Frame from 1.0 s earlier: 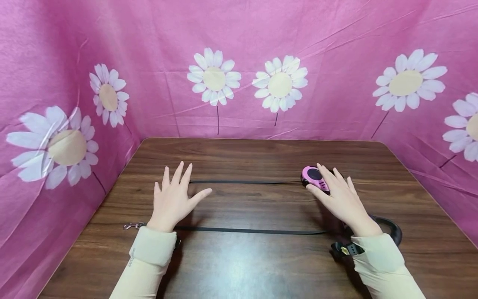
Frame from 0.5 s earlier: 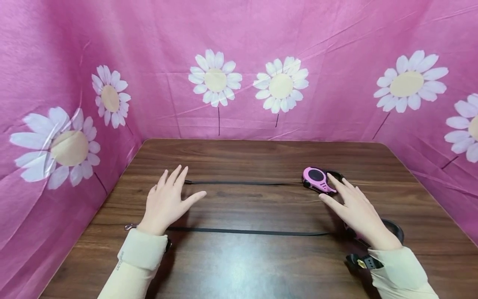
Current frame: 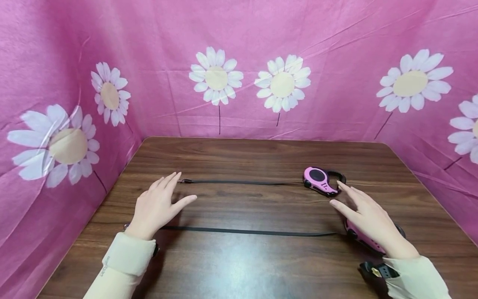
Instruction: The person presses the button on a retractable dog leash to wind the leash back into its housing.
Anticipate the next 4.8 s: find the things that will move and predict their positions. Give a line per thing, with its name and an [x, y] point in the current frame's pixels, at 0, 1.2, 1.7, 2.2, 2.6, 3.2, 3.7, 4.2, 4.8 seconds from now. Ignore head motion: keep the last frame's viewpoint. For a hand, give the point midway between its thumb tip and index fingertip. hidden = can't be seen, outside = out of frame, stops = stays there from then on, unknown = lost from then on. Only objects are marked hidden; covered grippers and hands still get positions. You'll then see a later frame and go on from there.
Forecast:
larger pink and black retractable dog leash: [364, 236] [364, 236] [364, 236] [375, 235] [376, 236] [377, 235] [378, 234] [376, 232] [373, 228]
left hand: [190, 186] [169, 201] [162, 219] [153, 225] [150, 227] [148, 230] [147, 232] [146, 231] [144, 225]
right hand: [342, 192] [370, 208] [380, 222] [388, 239] [396, 247] [395, 255] [389, 259] [386, 259] [380, 252]

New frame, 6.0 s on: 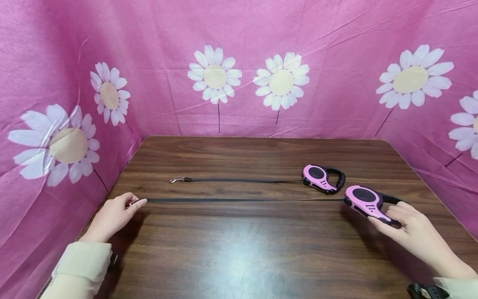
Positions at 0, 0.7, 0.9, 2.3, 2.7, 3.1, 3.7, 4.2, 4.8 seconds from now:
larger pink and black retractable dog leash: [368, 203] [364, 202] [363, 203] [352, 204] [347, 204] [344, 204] [338, 203] [335, 204] [330, 203]
left hand: [143, 205] [146, 205] [147, 205] [153, 207] [154, 206] [156, 206] [159, 206] [162, 208] [165, 208]
right hand: [386, 227] [381, 222] [379, 222] [371, 225] [365, 225] [361, 224] [354, 222] [350, 222] [345, 221]

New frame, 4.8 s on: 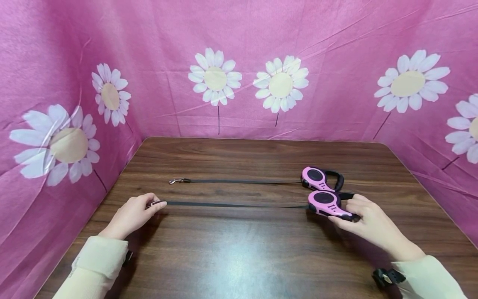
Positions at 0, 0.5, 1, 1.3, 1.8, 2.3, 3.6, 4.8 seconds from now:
larger pink and black retractable dog leash: [329, 204] [325, 203] [322, 205] [322, 205] [319, 204] [321, 202] [312, 200] [304, 199]
left hand: [165, 208] [166, 208] [168, 208] [170, 207] [172, 207] [173, 208] [178, 205] [185, 205]
right hand: [343, 222] [337, 219] [335, 219] [334, 220] [333, 220] [335, 219] [328, 218] [323, 217]

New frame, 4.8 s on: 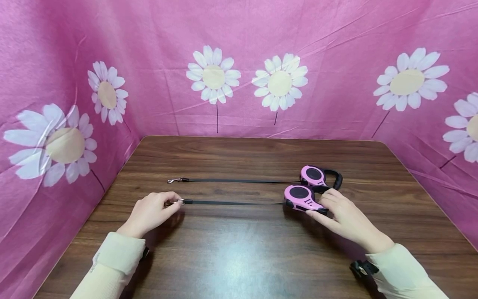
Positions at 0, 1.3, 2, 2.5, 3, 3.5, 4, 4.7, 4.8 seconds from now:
larger pink and black retractable dog leash: [303, 199] [299, 200] [294, 199] [290, 199] [287, 199] [284, 198] [280, 199] [269, 199] [269, 199]
left hand: [184, 205] [191, 205] [197, 205] [202, 204] [205, 205] [210, 205] [216, 206] [226, 206] [226, 206]
right hand: [322, 217] [318, 218] [313, 217] [309, 217] [306, 217] [302, 217] [298, 217] [289, 216] [288, 216]

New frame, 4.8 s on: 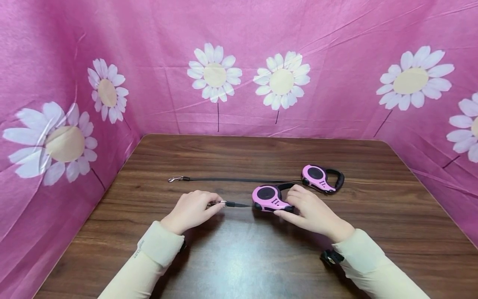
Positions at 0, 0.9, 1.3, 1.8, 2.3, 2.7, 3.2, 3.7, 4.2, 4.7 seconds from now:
larger pink and black retractable dog leash: [271, 199] [267, 201] [266, 200] [267, 201] [268, 201] [267, 201] [267, 207] [268, 214] [268, 214] [269, 219]
left hand: [227, 206] [235, 209] [238, 210] [241, 211] [244, 211] [243, 214] [238, 222] [237, 231] [237, 234] [235, 238]
right hand: [290, 216] [285, 218] [284, 217] [285, 218] [285, 219] [285, 219] [285, 224] [284, 230] [285, 232] [288, 237]

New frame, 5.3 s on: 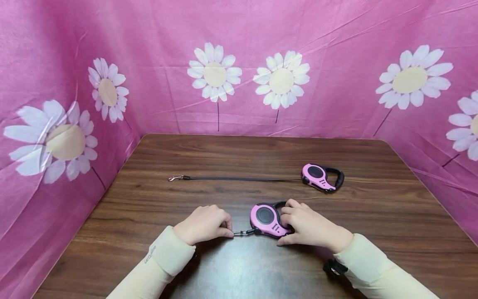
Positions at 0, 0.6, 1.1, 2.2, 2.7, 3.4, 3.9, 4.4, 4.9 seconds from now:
left hand: [235, 239] [233, 228] [223, 212] [196, 185] [194, 179] [187, 171] [184, 177] [183, 188] [183, 189]
right hand: [289, 242] [287, 229] [296, 207] [325, 177] [329, 177] [331, 176] [331, 178] [329, 184] [330, 191]

